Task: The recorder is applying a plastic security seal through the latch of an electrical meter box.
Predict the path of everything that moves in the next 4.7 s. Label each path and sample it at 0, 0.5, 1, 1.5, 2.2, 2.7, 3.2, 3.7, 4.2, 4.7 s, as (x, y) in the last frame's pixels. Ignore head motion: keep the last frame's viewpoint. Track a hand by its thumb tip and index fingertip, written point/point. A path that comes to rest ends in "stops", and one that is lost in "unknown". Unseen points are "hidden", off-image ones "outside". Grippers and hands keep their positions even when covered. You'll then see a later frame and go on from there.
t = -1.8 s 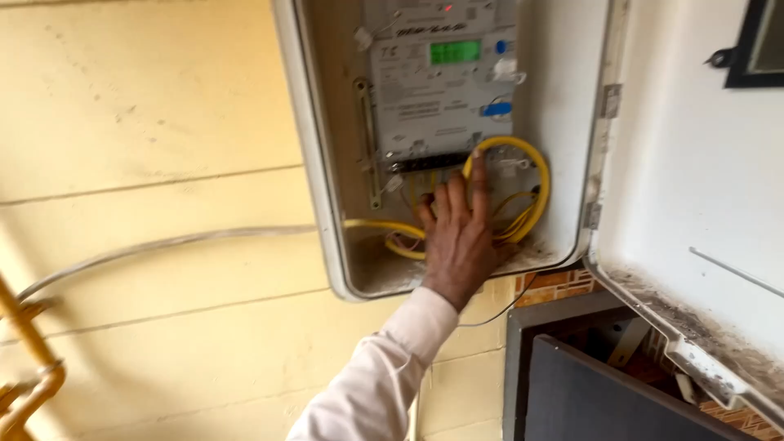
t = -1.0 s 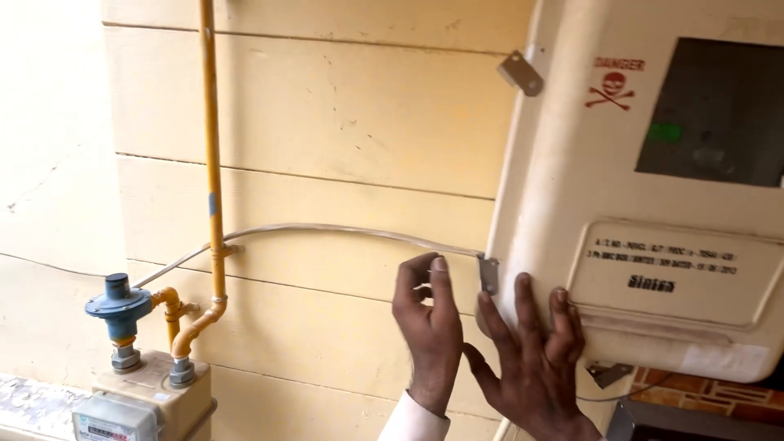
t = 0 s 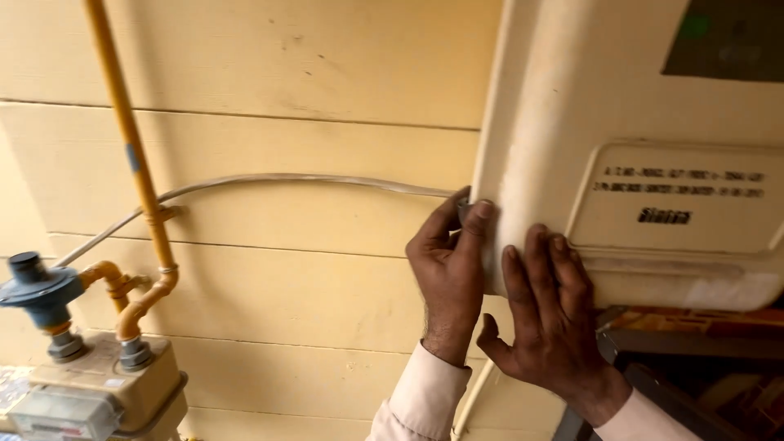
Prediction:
beige meter box door with window: (643, 110) (698, 93) (697, 99) (687, 88) (669, 103) (641, 104) (640, 100) (612, 110) (626, 114) (649, 100)
metal latch clip: (467, 211) (464, 232) (474, 228) hidden hidden hidden (479, 222) (477, 216) (479, 221) (501, 215)
metal latch clip: (625, 334) (625, 334) (625, 334) (625, 334) (586, 320) (566, 301) (583, 304) (589, 301) stops
left hand: (494, 210)/(485, 195) (454, 218)/(454, 203) (486, 209)/(462, 184) outside outside outside (486, 25)/(419, 15) (568, 242)/(453, 193) (469, 209)/(470, 198) (489, 204)/(488, 194)
right hand: (488, 311)/(516, 248) (467, 340)/(494, 270) (487, 343)/(505, 269) (610, 333)/(606, 322) (573, 320)/(568, 301) (569, 293)/(564, 276) (597, 294)/(583, 272) (602, 304)/(576, 266) (595, 344)/(566, 324) (658, 204)/(663, 176)

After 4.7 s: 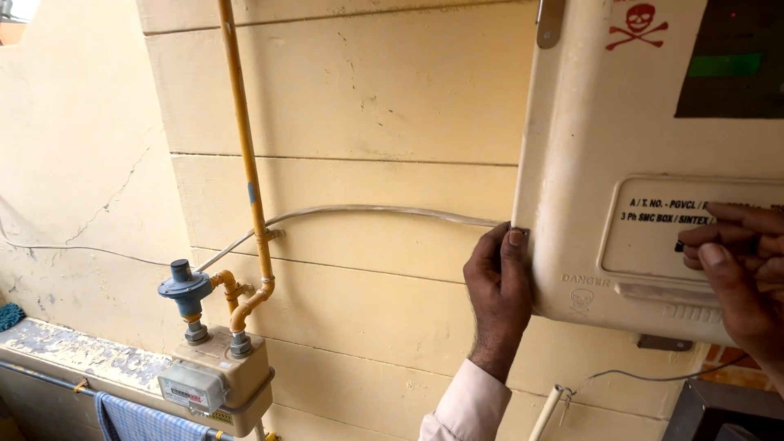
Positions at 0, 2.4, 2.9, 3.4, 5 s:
beige meter box door with window: (668, 135) hidden hidden (702, 152) (702, 152)
clear plastic security seal with wire: hidden (267, 435) hidden hidden (632, 201)
metal latch clip: (521, 243) hidden hidden (517, 272) (517, 272)
left hand: (514, 234)/(521, 227) outside outside/(346, 438) unknown

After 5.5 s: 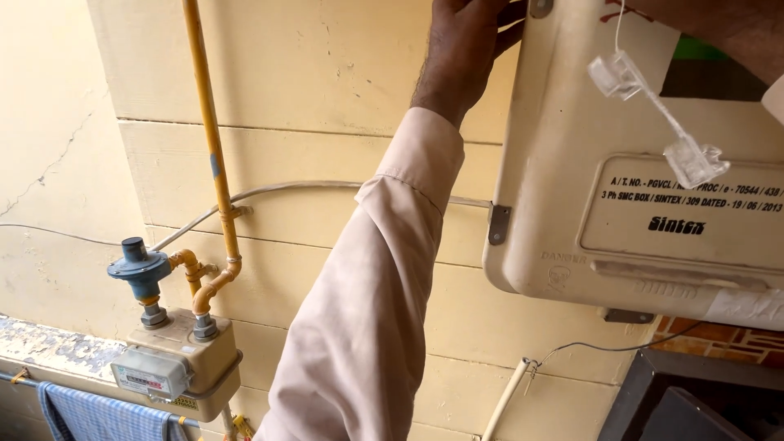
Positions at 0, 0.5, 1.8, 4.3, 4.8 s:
clear plastic security seal with wire: hidden hidden (635, 153) hidden (504, 157)
metal latch clip: (540, 6) outside outside outside outside
left hand: outside outside outside (458, 252)/(489, 220) (429, 196)/(451, 171)

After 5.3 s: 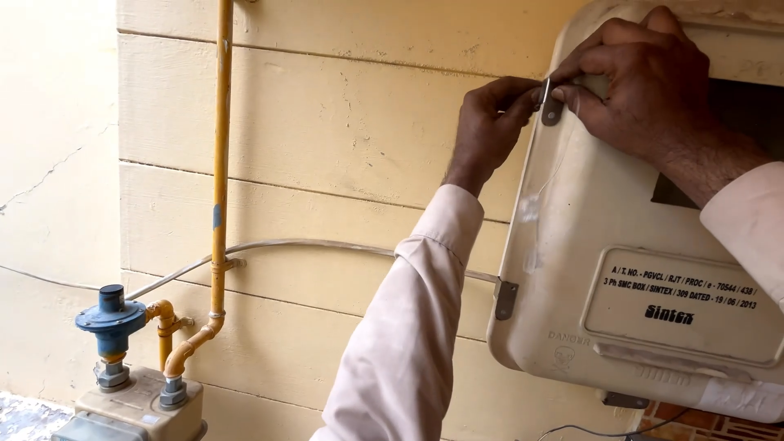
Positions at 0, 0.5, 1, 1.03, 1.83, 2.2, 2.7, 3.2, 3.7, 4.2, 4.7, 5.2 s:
clear plastic security seal with wire: (529, 230) (588, 96) (582, 49) (585, 49) (586, 35) (588, 40) (585, 48) (585, 50) (577, 60) (576, 53) (570, 56) (568, 58)
left hand: (533, 95)/(540, 88) (419, 81)/(421, 87) (525, 60)/(514, 65) (529, 68)/(519, 71) (560, 74)/(547, 72) (562, 75)/(547, 79) (565, 77)/(549, 83) (566, 75)/(552, 84) (570, 76)/(552, 85) (571, 76)/(553, 80) (566, 76)/(551, 76) (565, 77)/(549, 78)
right hand: (563, 93)/(568, 77) (560, 105)/(567, 68) (560, 79)/(588, 60) (561, 79)/(587, 57) (577, 48)/(593, 49) (584, 50)/(598, 52) (582, 50)/(593, 53) (585, 45)/(589, 48) (588, 63)/(588, 55) (587, 77)/(591, 57) (578, 73)/(582, 57) (577, 72)/(580, 61)

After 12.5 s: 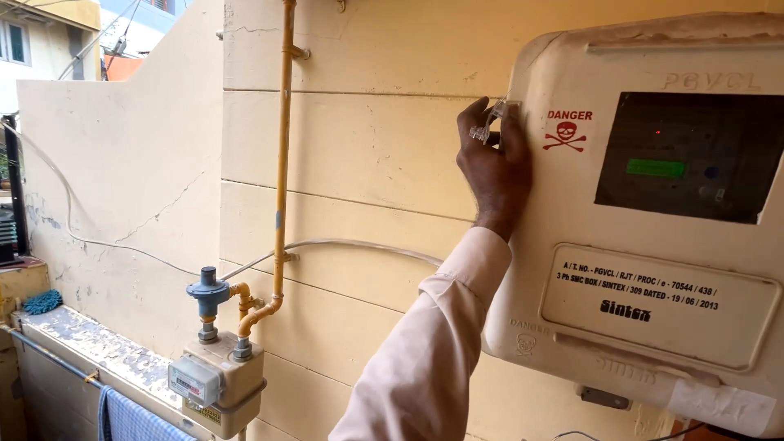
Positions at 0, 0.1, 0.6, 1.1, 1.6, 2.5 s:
clear plastic security seal with wire: (489, 123) (491, 122) (483, 121) (469, 118) (477, 118) (475, 130)
left hand: (512, 108)/(491, 102) (511, 108)/(491, 104) (474, 137)/(474, 122) (439, 112)/(443, 109) (464, 100)/(476, 85) (470, 154)/(484, 112)

